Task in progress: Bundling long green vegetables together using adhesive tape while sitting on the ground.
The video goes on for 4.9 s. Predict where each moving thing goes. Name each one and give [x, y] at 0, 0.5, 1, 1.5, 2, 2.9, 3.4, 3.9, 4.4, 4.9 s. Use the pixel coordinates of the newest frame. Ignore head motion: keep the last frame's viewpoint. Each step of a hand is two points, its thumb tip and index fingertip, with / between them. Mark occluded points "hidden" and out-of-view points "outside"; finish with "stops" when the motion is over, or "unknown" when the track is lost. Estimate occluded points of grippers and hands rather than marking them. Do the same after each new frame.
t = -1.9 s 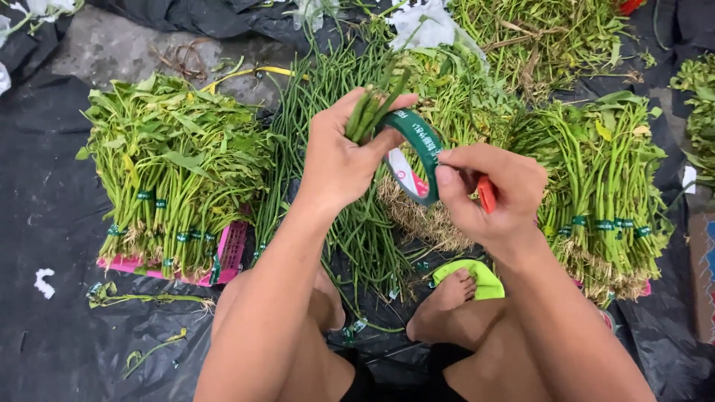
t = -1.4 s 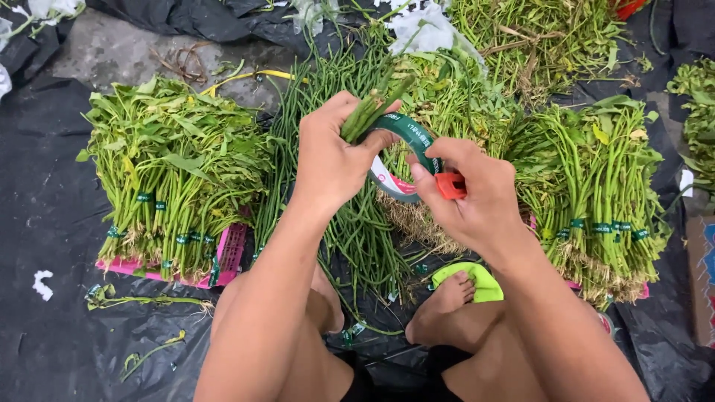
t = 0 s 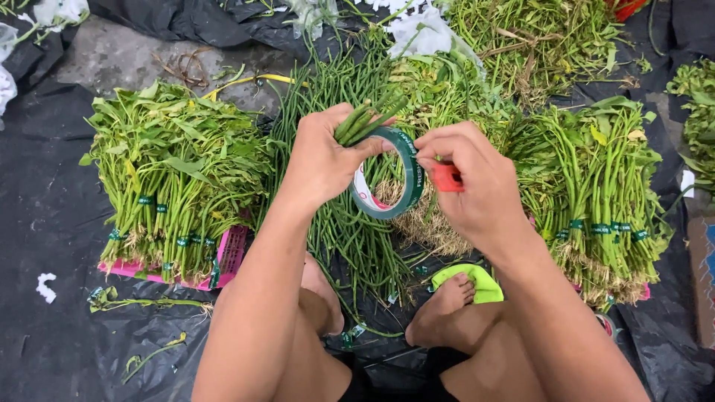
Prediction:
green tape roll: [385, 173] [382, 175] [382, 173] [385, 170] [389, 173] [388, 172] [387, 173] [384, 170] [386, 174] [412, 152]
red utility knife: [448, 178] [441, 177] [430, 182] [465, 167] [482, 156] [452, 167] [467, 159] [448, 172] [472, 156] [491, 135]
left hand: [389, 148]/[388, 130] [390, 148]/[383, 140] [392, 146]/[385, 142] [396, 145]/[386, 143] [397, 146]/[377, 157] [391, 144]/[384, 136] [393, 146]/[388, 133] [392, 147]/[387, 139] [391, 152]/[383, 155] [409, 142]/[390, 142]
right hand: [424, 150]/[420, 155] [425, 153]/[420, 159] [424, 153]/[419, 152] [428, 147]/[414, 142] [430, 149]/[425, 145] [428, 146]/[428, 152] [425, 150]/[417, 151] [429, 146]/[425, 155] [438, 146]/[425, 123] [461, 126]/[455, 133]

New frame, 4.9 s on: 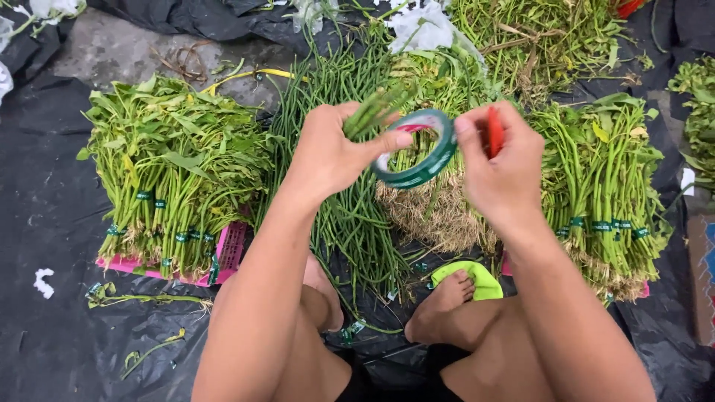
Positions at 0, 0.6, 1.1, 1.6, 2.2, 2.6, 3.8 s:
bunch of long green beans: [369, 114] [381, 140] [380, 133] [389, 122] [445, 131] [451, 128] [463, 131]
green tape roll: [413, 148] [422, 136] [400, 133] [415, 165] [437, 173] [448, 165] hidden
red utility knife: [494, 132] [540, 118] [552, 120] [503, 137] [481, 146] [493, 141] [508, 141]
left hand: [411, 138]/[391, 138] [400, 165]/[394, 165] [403, 162]/[383, 161] [394, 132]/[389, 131] [428, 151]/[410, 92] [439, 149]/[413, 89] [453, 155]/[462, 128]
right hand: [463, 121]/[457, 129] [505, 102]/[503, 106] [517, 100]/[519, 100] [470, 116]/[473, 117] [464, 139]/[469, 120] [450, 144]/[527, 77] [471, 119]/[459, 132]

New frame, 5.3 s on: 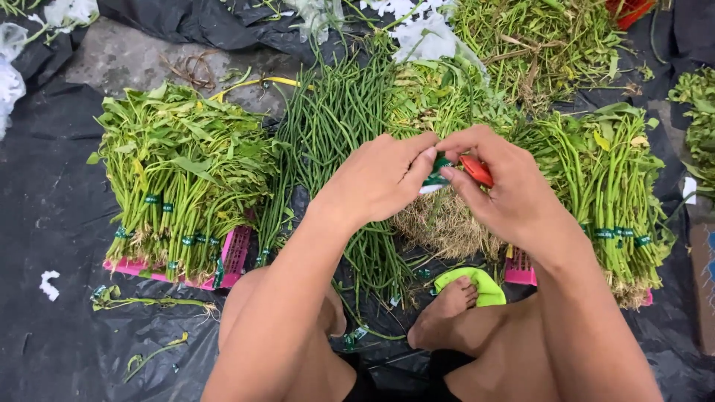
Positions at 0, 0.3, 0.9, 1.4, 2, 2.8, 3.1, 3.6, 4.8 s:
bunch of long green beans: [440, 163] [443, 163] [442, 167] [447, 169] [454, 173] [446, 147] [439, 146] [447, 163] [439, 178]
green tape roll: [431, 183] [413, 216] [444, 199] [432, 219] [446, 211] [429, 204] [422, 201] [425, 213] [476, 119]
red utility knife: [477, 171] [478, 168] [493, 165] [502, 159] [504, 149] [544, 148] [482, 213] [453, 216] [522, 141]
left hand: [424, 158]/[427, 164] [428, 164]/[426, 170] [440, 180]/[426, 173] [443, 184]/[429, 180] [444, 183]/[443, 153] [427, 156]/[428, 142] [423, 148]/[431, 143] [429, 162]/[435, 162] [421, 184]/[409, 168]
right hand: [451, 179]/[441, 146] [452, 175]/[450, 155] [461, 177]/[468, 161] [463, 167]/[469, 144] [466, 167]/[470, 121] [562, 93]/[550, 95] [451, 156]/[442, 167] [424, 171]/[412, 181] [474, 135]/[497, 62]

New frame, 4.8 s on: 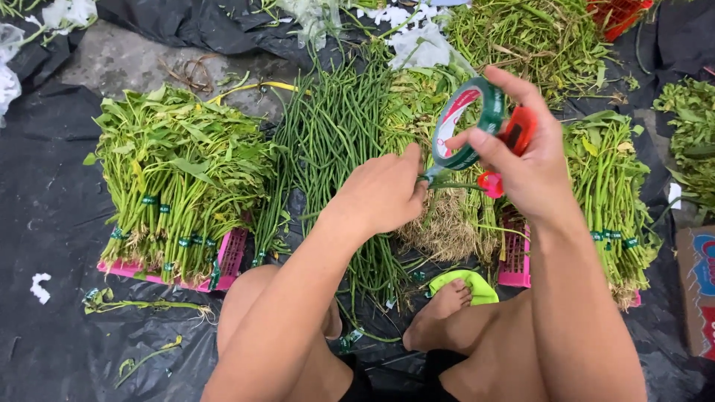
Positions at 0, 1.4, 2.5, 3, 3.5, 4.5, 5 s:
bunch of long green beans: [433, 180] [374, 92] [364, 96] [370, 100] [380, 112] [390, 123] [384, 116]
green tape roll: [468, 123] [446, 144] hidden [373, 146] [391, 159] [379, 179] [374, 170]
red utility knife: [512, 143] [496, 156] [465, 172] [481, 137] [465, 155] [411, 170] [435, 156]
left hand: [417, 186]/[405, 170] [369, 101]/[378, 122] [357, 107]/[356, 118] [359, 114]/[362, 102] [370, 122]/[373, 112] [382, 133]/[384, 122] [377, 124]/[377, 116]
right hand: [467, 138]/[487, 69] [461, 163]/[465, 159] [447, 167]/[442, 152] [479, 168]/[486, 164] [473, 168]/[477, 182] [420, 180]/[418, 163] [444, 169]/[449, 170]

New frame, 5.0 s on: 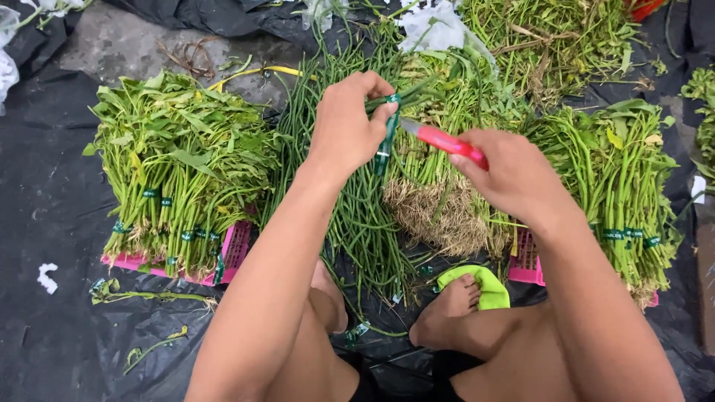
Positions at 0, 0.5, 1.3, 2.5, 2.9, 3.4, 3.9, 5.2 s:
bunch of long green beans: [394, 99] [390, 101] [392, 104] [387, 103] [386, 101] [404, 98] [407, 90] [391, 78]
green tape roll: [382, 159] [398, 134] [389, 150] [380, 154] [379, 163] [396, 153] [412, 125] [449, 140]
red utility knife: [449, 144] [426, 159] [422, 151] [411, 146] [433, 163] [449, 138] [438, 132] [492, 111]
left hand: [386, 109]/[387, 99] [381, 111]/[383, 102] [386, 109]/[385, 101] [381, 109]/[378, 101] [379, 106]/[377, 98] [399, 105]/[397, 98] [402, 95]/[400, 89] [380, 83]/[387, 88]
right hand: [458, 158]/[463, 159] [438, 176]/[448, 170] [428, 161]/[435, 148] [419, 155]/[425, 144] [444, 178]/[451, 164] [412, 154]/[426, 154] [408, 142]/[426, 136] [462, 120]/[465, 121]

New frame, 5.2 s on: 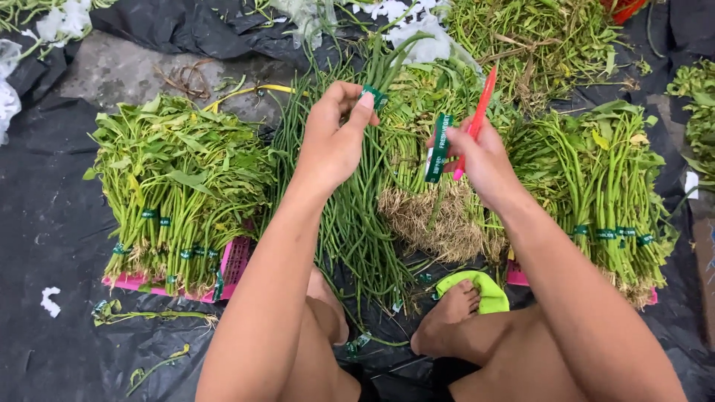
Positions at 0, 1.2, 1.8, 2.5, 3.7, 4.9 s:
bunch of long green beans: [375, 92] [380, 100] [396, 125] hidden [276, 223] hidden
green tape roll: [438, 147] [433, 159] [430, 167] [431, 172] [462, 168] [410, 169]
red utility knife: [478, 117] [474, 121] [464, 126] [467, 132] [507, 152] [452, 131]
left hand: [365, 97]/[373, 101] [377, 97]/[392, 99] [387, 136]/[394, 124] unknown
right hand: [449, 127]/[452, 129] [441, 142]/[462, 142] [432, 146]/[449, 148] [440, 154]/[444, 155] [489, 152]/[494, 144] [431, 163]/[432, 155]

